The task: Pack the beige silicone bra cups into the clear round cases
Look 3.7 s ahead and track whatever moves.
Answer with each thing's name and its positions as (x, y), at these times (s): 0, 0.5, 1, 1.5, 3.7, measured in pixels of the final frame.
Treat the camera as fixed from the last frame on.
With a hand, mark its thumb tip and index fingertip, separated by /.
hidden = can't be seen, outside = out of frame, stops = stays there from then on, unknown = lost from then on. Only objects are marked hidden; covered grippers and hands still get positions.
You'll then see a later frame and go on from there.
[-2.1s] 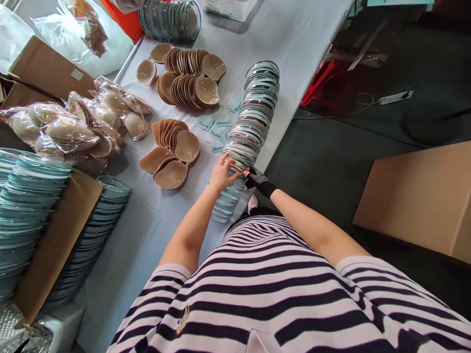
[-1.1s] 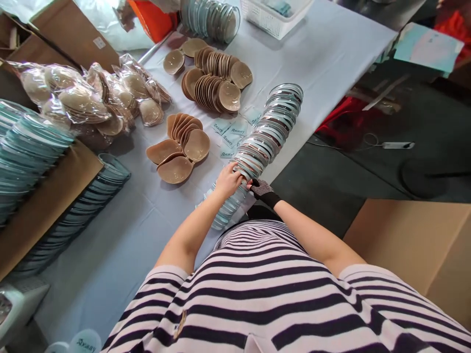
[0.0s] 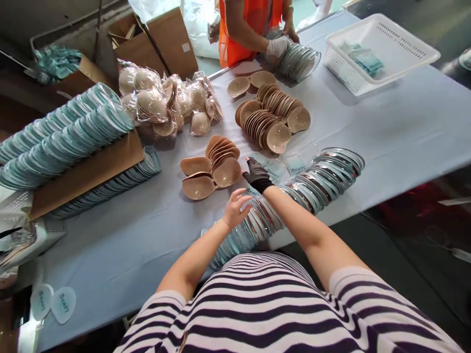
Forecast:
beige silicone bra cup pair: (213, 179) (219, 179) (230, 223) (250, 268) (239, 252)
left hand: (248, 204)/(250, 198) (222, 188)/(220, 179) (229, 223)/(230, 229) (245, 254)/(243, 257) unknown
right hand: (244, 171)/(245, 162) (233, 173)/(230, 171) (247, 225)/(233, 199) (252, 253)/(247, 250) (243, 228)/(237, 215)

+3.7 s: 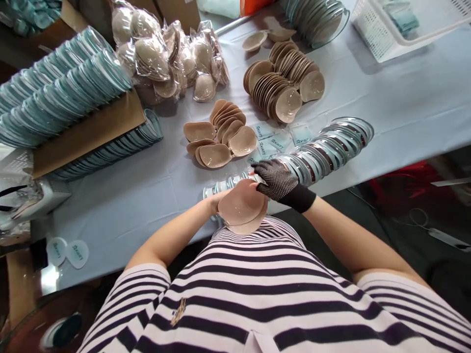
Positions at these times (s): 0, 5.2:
right hand: (247, 187)/(241, 176) (243, 214)/(245, 204)

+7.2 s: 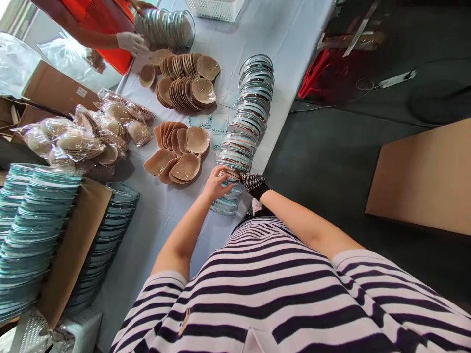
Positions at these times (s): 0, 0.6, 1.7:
left hand: (233, 184)/(229, 181) (234, 180)/(233, 176) (224, 162)/(221, 159)

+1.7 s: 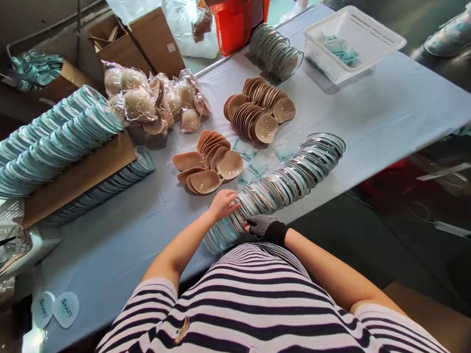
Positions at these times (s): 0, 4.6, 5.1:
beige silicone bra cup pair: (219, 174) (269, 240) (242, 232)
right hand: (246, 228)/(244, 227) (247, 230)/(247, 230) (260, 214)/(261, 217)

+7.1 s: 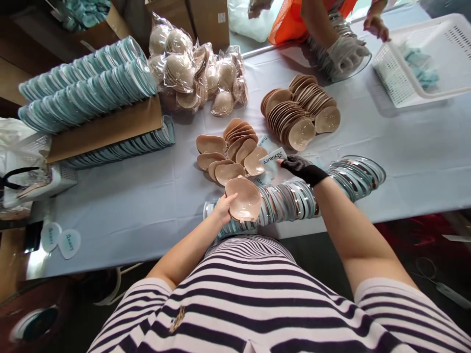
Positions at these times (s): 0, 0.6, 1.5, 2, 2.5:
beige silicone bra cup pair: (244, 199) (223, 223) (197, 235) (198, 237) (202, 241)
small translucent 'beauty' sachet: (273, 164) (244, 234) (215, 251) (219, 247) (222, 248)
left hand: (239, 193)/(236, 190) (215, 206)/(233, 208) (183, 223)/(207, 213) (188, 215)/(208, 220) (198, 219)/(201, 232)
right hand: (275, 161)/(277, 168) (250, 223)/(250, 218) (222, 242)/(229, 229) (227, 240)/(232, 230) (231, 238)/(235, 227)

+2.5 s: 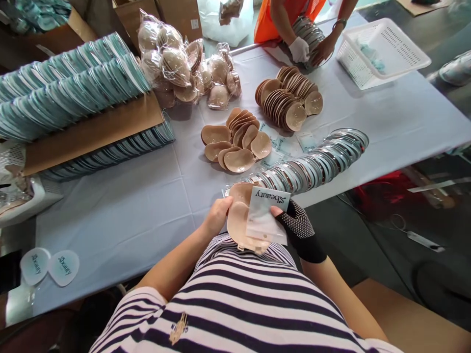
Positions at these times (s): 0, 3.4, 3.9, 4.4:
beige silicone bra cup pair: (241, 216) (268, 188) (265, 191) (269, 189)
small translucent 'beauty' sachet: (266, 214) hidden (346, 76) (345, 107)
left hand: (233, 195)/(237, 209) (271, 184)/(264, 183) (267, 186)/(260, 184) (269, 183)/(264, 186)

